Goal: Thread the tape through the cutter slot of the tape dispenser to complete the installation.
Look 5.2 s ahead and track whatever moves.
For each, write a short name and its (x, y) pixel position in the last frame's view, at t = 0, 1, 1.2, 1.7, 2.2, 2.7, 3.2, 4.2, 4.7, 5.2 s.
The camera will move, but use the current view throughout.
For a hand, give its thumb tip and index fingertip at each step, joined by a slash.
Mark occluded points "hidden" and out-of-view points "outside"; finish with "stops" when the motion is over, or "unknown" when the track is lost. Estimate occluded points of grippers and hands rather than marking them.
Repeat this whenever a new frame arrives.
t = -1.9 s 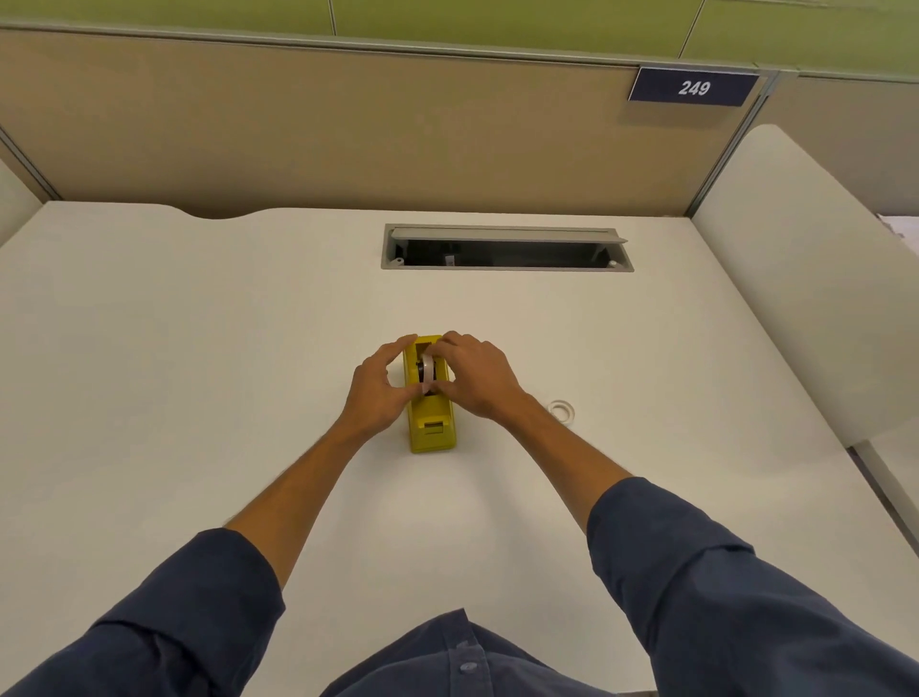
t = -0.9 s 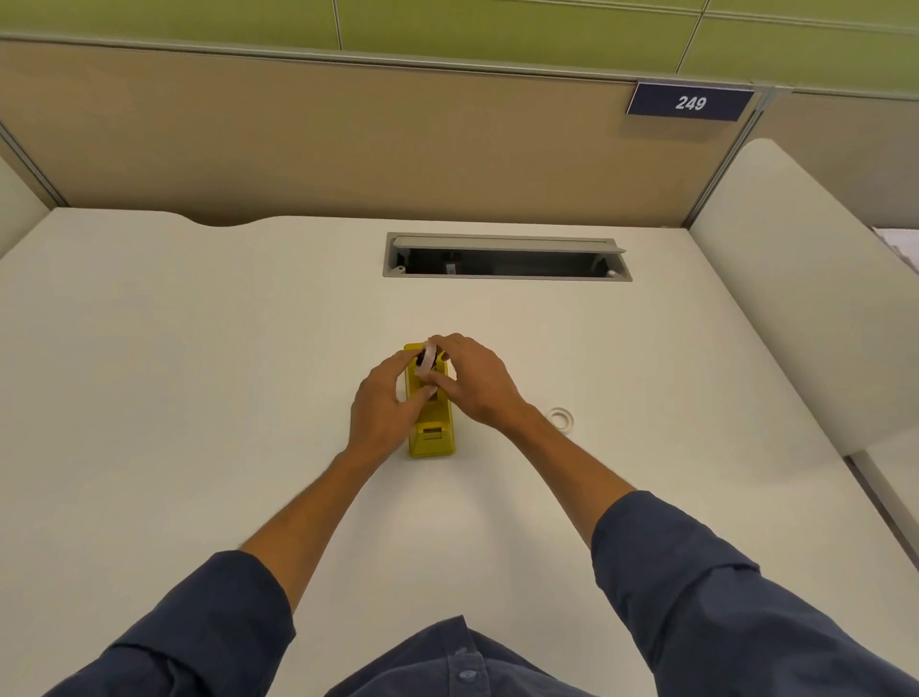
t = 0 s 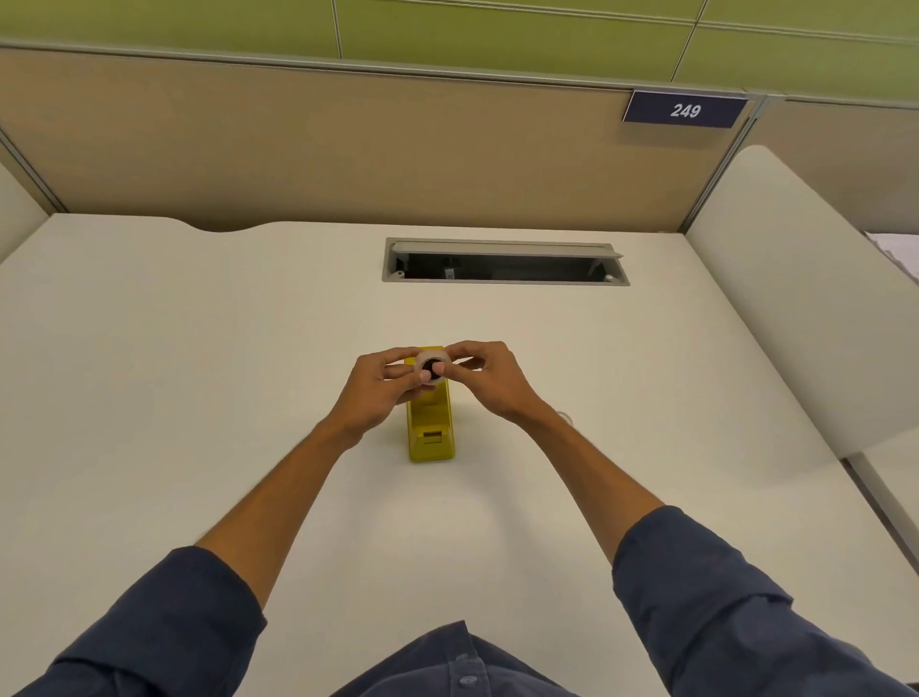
left hand: (430, 372)/(431, 351) (427, 382)/(430, 351) (429, 386)/(430, 356) (431, 389)/(427, 358) (430, 397)/(430, 366) (433, 385)/(430, 364) (436, 391)/(428, 354) (435, 391)/(428, 355) (435, 393)/(423, 355) (442, 446)/(431, 428)
right hand: (435, 361)/(436, 358) (419, 363)/(432, 371) (421, 366)/(434, 375) (422, 366)/(434, 381) (422, 373)/(435, 381) (430, 374)/(431, 366) (430, 366)/(427, 369) (434, 366)/(429, 363) (437, 379)/(436, 373) (435, 392)/(435, 391)

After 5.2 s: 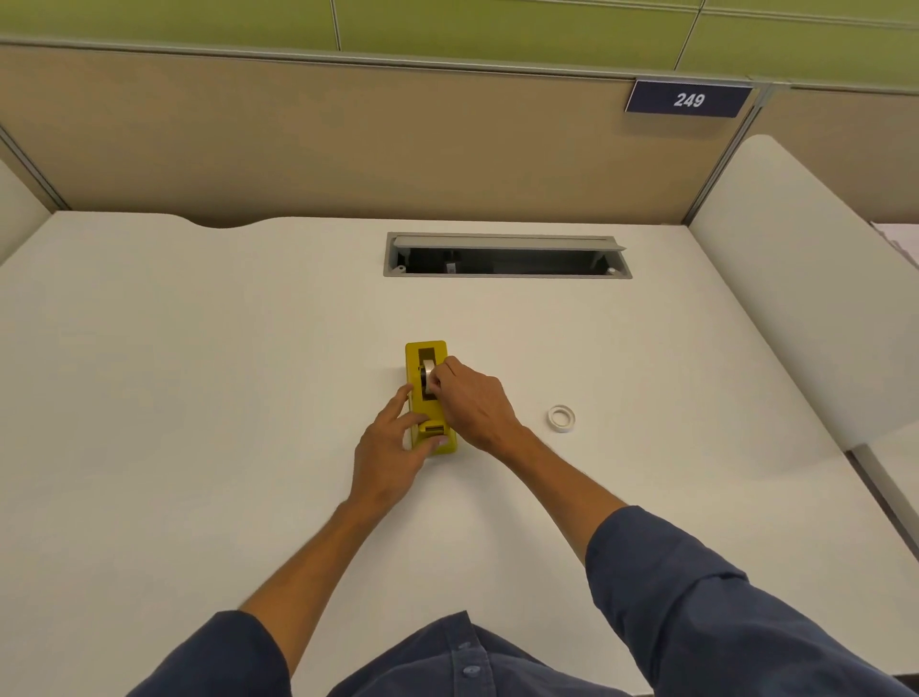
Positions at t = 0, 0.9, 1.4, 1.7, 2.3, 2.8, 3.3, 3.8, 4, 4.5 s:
right hand: (436, 387)/(437, 385) (436, 428)/(442, 417) (435, 435)/(439, 430) (438, 442)/(439, 433) (436, 448)/(442, 437) (437, 448)/(441, 437) (440, 451)/(444, 444) (439, 433)/(446, 417) (438, 425)/(443, 418) (431, 409)/(428, 416)

